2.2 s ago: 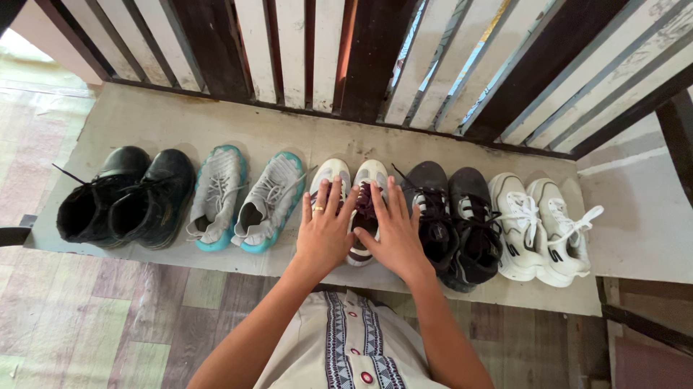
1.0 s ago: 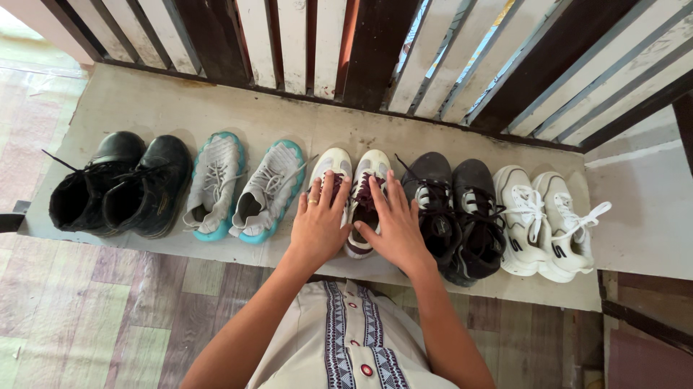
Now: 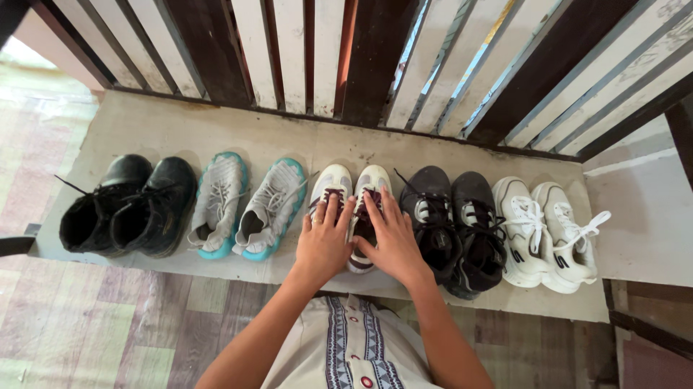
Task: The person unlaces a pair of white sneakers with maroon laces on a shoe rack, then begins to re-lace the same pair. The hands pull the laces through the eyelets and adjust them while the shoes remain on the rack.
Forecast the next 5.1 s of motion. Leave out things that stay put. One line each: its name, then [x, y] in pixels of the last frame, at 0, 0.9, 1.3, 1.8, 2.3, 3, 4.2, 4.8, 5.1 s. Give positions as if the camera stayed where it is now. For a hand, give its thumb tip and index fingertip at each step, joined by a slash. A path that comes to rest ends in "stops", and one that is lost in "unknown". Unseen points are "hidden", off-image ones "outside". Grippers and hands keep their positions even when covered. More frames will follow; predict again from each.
white sneaker with maroon stripes: [328, 207] [321, 199] [351, 227] [364, 226] [365, 227] [365, 227] [373, 224] stops
white sneaker with maroon stripes: [368, 216] [352, 233] [306, 227] [324, 226] stops
maroon shoelace: [330, 201] [332, 191] [354, 225] [366, 223] [367, 232] [364, 228] [377, 222] [376, 225] [379, 229]
left hand: [354, 242]/[349, 197] [329, 218]/[333, 209] [340, 197]/[354, 210] [352, 204]/[364, 207] [363, 218]/[366, 211] [336, 198]/[344, 185] [343, 211]/[357, 209] [346, 213]/[357, 210] [371, 222]/[366, 211]
right hand: [357, 243]/[368, 193] [389, 214]/[387, 189] [366, 235]/[369, 201] [383, 223]/[382, 215] [393, 213]/[393, 191] [372, 217]/[369, 210] [432, 183]/[433, 184] [391, 197]/[392, 199] [405, 197]/[412, 174]

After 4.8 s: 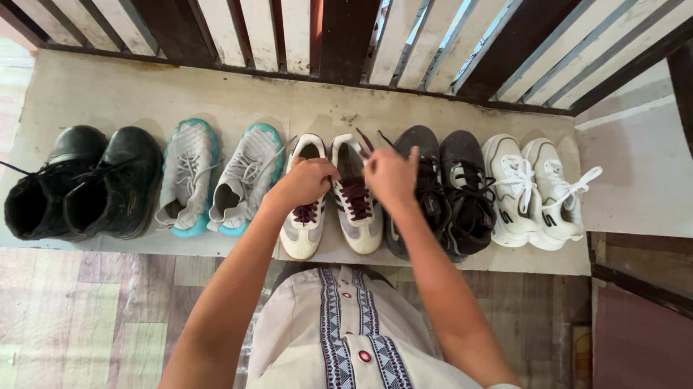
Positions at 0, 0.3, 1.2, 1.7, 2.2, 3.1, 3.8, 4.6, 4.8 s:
left hand: [324, 182]/[336, 179] [352, 190]/[346, 178] [353, 186]/[350, 178] [341, 180]/[343, 182] [357, 187]/[353, 182] [352, 180]/[354, 172] [353, 179]/[353, 173] [342, 181]/[343, 178] [310, 158]/[314, 144]
right hand: [371, 163]/[372, 164] [385, 162]/[392, 136] [363, 180]/[363, 173] stops

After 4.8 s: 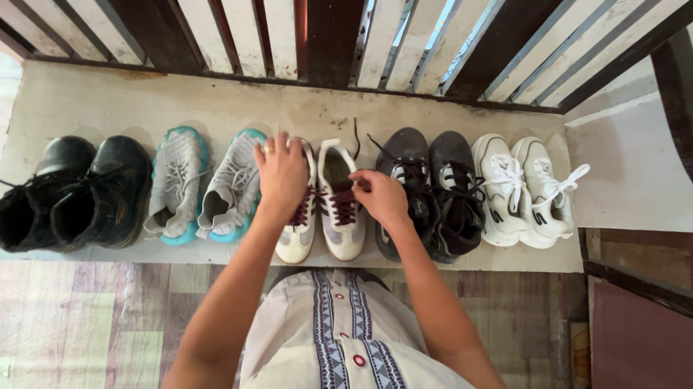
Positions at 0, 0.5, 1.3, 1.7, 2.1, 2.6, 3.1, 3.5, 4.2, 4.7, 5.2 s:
left hand: [302, 164]/[306, 150] [318, 186]/[328, 186] [313, 181]/[326, 181] [308, 181]/[322, 182] [344, 194]/[344, 190] [351, 198]/[350, 183] [315, 166]/[313, 159] [346, 182]/[346, 173] [349, 193]/[344, 188] [350, 196]/[349, 189] [345, 191]/[346, 181]
right hand: [354, 188]/[352, 177] [349, 183]/[348, 179] [339, 186]/[335, 174] [384, 146]/[387, 147] [350, 180]/[349, 173] [358, 179]/[358, 171] [358, 179]/[358, 171] [357, 180]/[358, 170] [354, 186]/[354, 173] [355, 187]/[355, 170] [356, 186]/[357, 168]

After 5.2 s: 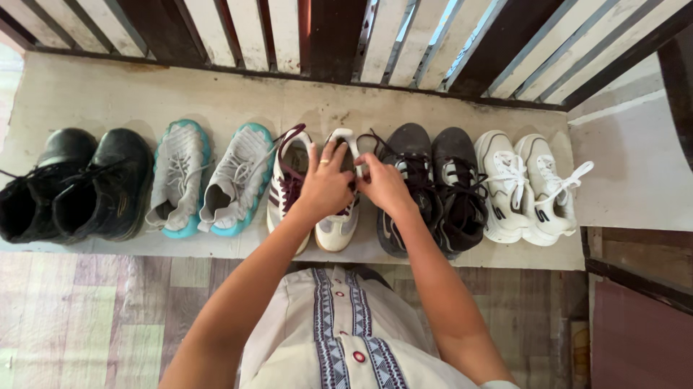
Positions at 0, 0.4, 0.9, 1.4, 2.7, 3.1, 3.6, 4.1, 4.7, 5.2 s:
maroon shoelace: [346, 200] [341, 199] [335, 193] [335, 203] [344, 206] [349, 201] [353, 203] [353, 202] [347, 201] [333, 196]
left hand: [346, 188]/[347, 178] [320, 153]/[318, 141] [286, 136]/[281, 137] [323, 171]/[327, 171] [320, 180]/[327, 183] [319, 181]/[323, 185] [354, 200]/[348, 191] [347, 198]/[348, 189] [350, 195]/[350, 185] [263, 120]/[257, 122]
right hand: [358, 183]/[358, 165] [357, 184]/[357, 165] [354, 182]/[352, 172] [330, 205]/[334, 196] [342, 193]/[339, 187] [424, 125]/[428, 125] [355, 179]/[354, 162] [360, 181]/[356, 162] [359, 184]/[357, 154] [354, 184]/[352, 161]

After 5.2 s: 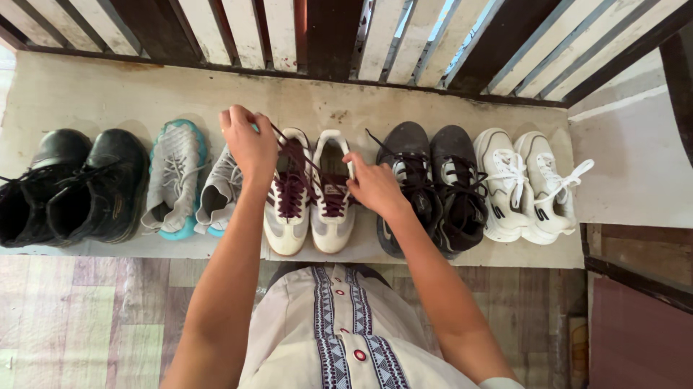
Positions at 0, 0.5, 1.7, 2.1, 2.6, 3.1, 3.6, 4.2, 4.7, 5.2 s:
maroon shoelace: [329, 194] [340, 200] [336, 202] [333, 206] [334, 203] [344, 199] [348, 199] [346, 201] [342, 202] [339, 203]
left hand: [257, 117]/[251, 119] [332, 179]/[334, 175] [322, 191]/[321, 185] [315, 180]/[322, 182] [314, 182]/[320, 185] [308, 181]/[319, 186] [344, 202]/[339, 193] [344, 202]/[344, 194] [342, 193]/[346, 186] [334, 185]/[340, 177]
right hand: [350, 182]/[348, 158] [355, 180]/[355, 157] [352, 179]/[357, 178] [331, 198]/[330, 193] [340, 196]/[336, 182] [396, 122]/[398, 122] [346, 179]/[350, 161] [354, 180]/[352, 159] stops

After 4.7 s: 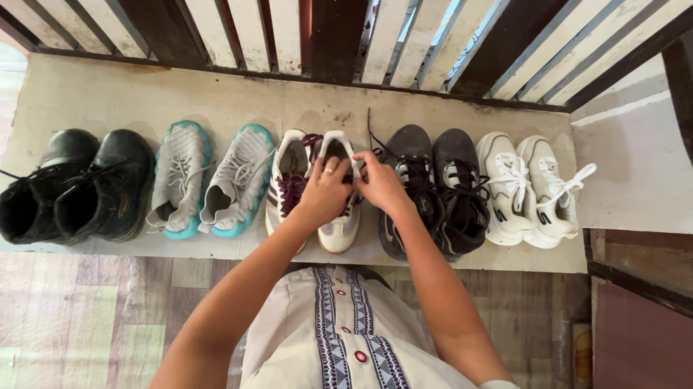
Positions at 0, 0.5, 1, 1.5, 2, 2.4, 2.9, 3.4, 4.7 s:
left hand: [347, 194]/[350, 186] [338, 185]/[345, 177] [269, 111]/[266, 115] [330, 187]/[322, 186] [332, 183]/[331, 169] [325, 181]/[330, 171] [322, 185]/[328, 174] [325, 186]/[326, 173] [320, 183]/[328, 178]
right hand: [358, 181]/[357, 157] [357, 183]/[356, 157] [360, 181]/[357, 155] [335, 217]/[338, 212] [346, 208]/[345, 197] [389, 171]/[393, 166] [386, 159]/[387, 163] [342, 198]/[346, 195] [345, 200]/[352, 196]

